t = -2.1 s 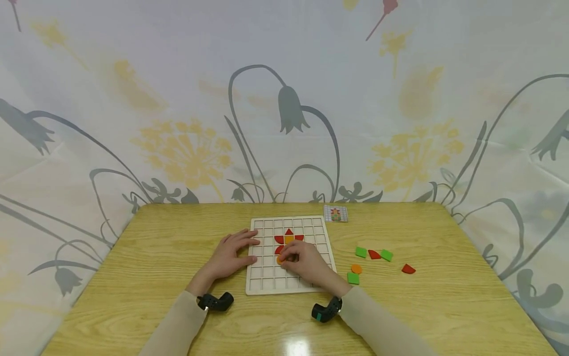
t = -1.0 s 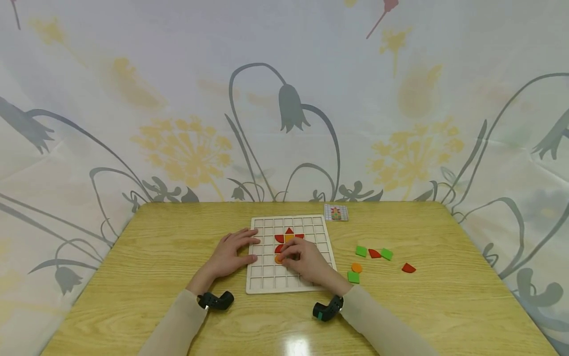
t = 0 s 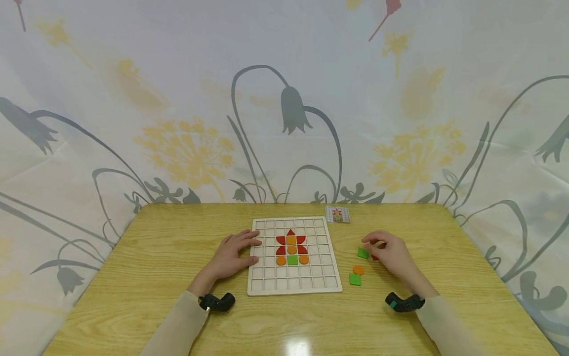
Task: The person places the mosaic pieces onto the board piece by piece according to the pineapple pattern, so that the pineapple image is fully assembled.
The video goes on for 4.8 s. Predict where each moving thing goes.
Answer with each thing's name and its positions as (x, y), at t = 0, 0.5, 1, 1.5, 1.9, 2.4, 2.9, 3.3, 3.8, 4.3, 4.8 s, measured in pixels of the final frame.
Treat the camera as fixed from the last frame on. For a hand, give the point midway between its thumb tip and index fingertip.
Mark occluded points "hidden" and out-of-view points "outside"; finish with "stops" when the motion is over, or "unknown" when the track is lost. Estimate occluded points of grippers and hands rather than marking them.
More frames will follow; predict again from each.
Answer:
orange round mosaic piece: (358, 270) (358, 270) (358, 270) (358, 270) (358, 270) (358, 269) (358, 263) (328, 264) (294, 272) stops
right hand: (364, 243) (388, 252) (386, 255) (386, 254) (371, 258) (360, 270) (355, 263) (327, 264) (294, 272) stops

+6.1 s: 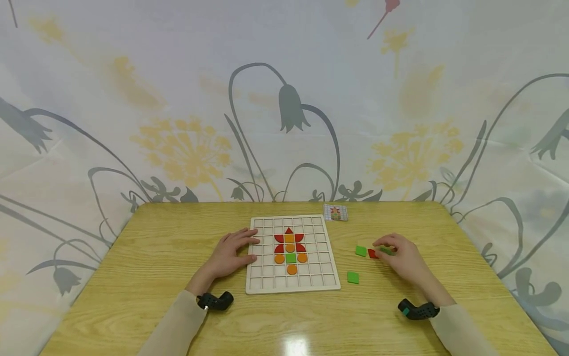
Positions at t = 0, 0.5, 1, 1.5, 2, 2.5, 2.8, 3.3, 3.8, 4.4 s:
green square mosaic piece: (384, 252) (385, 254) (386, 255) (387, 254) (365, 255) (316, 269) (307, 272) (306, 272) (305, 270) (303, 269)
right hand: (375, 248) (376, 254) (379, 254) (384, 254) (364, 255) (318, 270) (308, 273) (308, 272) (308, 269) (308, 266)

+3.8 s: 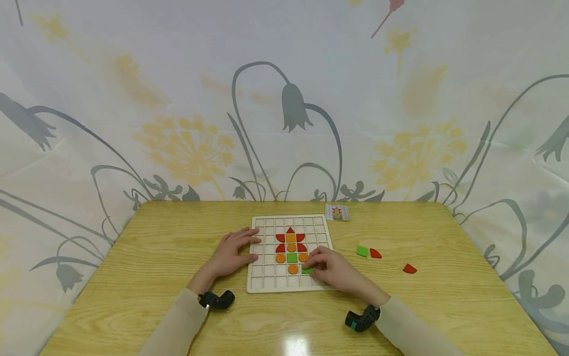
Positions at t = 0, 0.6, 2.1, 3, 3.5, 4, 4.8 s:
green square mosaic piece: (363, 251) (363, 251) (363, 251) (362, 250) (357, 247) (330, 255) (286, 267)
right hand: (309, 269) (309, 266) (363, 247) (363, 247) (356, 244) (329, 250) (289, 266)

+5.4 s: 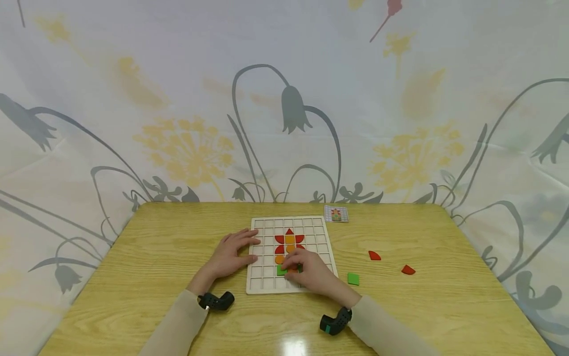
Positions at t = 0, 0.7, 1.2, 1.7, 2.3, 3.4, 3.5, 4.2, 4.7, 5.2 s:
green square mosaic piece: (353, 279) (353, 279) (353, 279) (353, 279) (353, 279) (353, 279) (353, 279) (352, 271) (337, 265) (301, 277)
right hand: (285, 272) (285, 271) (284, 272) (286, 267) (323, 257) (354, 275) (354, 275) (353, 270) (340, 262) (305, 272)

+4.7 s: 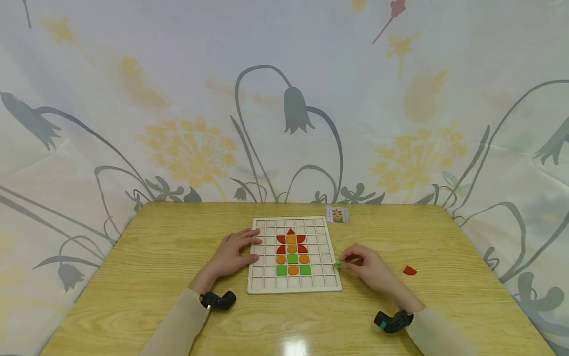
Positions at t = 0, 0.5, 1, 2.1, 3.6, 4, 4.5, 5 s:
green square mosaic piece: (338, 265) (302, 277) (295, 281) stops
red quarter-circle mosaic piece: (375, 255) (375, 255) (375, 255) (375, 255) (376, 256) (377, 256) (365, 255) (334, 266)
right hand: (341, 263) (306, 272) (297, 276) (330, 261) (374, 256) (374, 256) (362, 253) (332, 265)

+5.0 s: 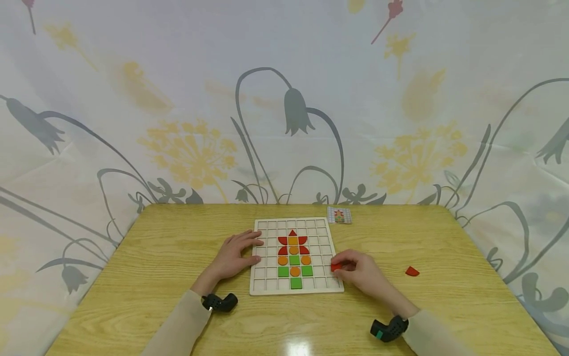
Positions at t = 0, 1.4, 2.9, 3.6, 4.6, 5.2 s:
red quarter-circle mosaic piece: (336, 267) (312, 274) (309, 282) stops
right hand: (334, 266) (312, 273) (308, 280) (311, 280) (404, 262) (411, 271)

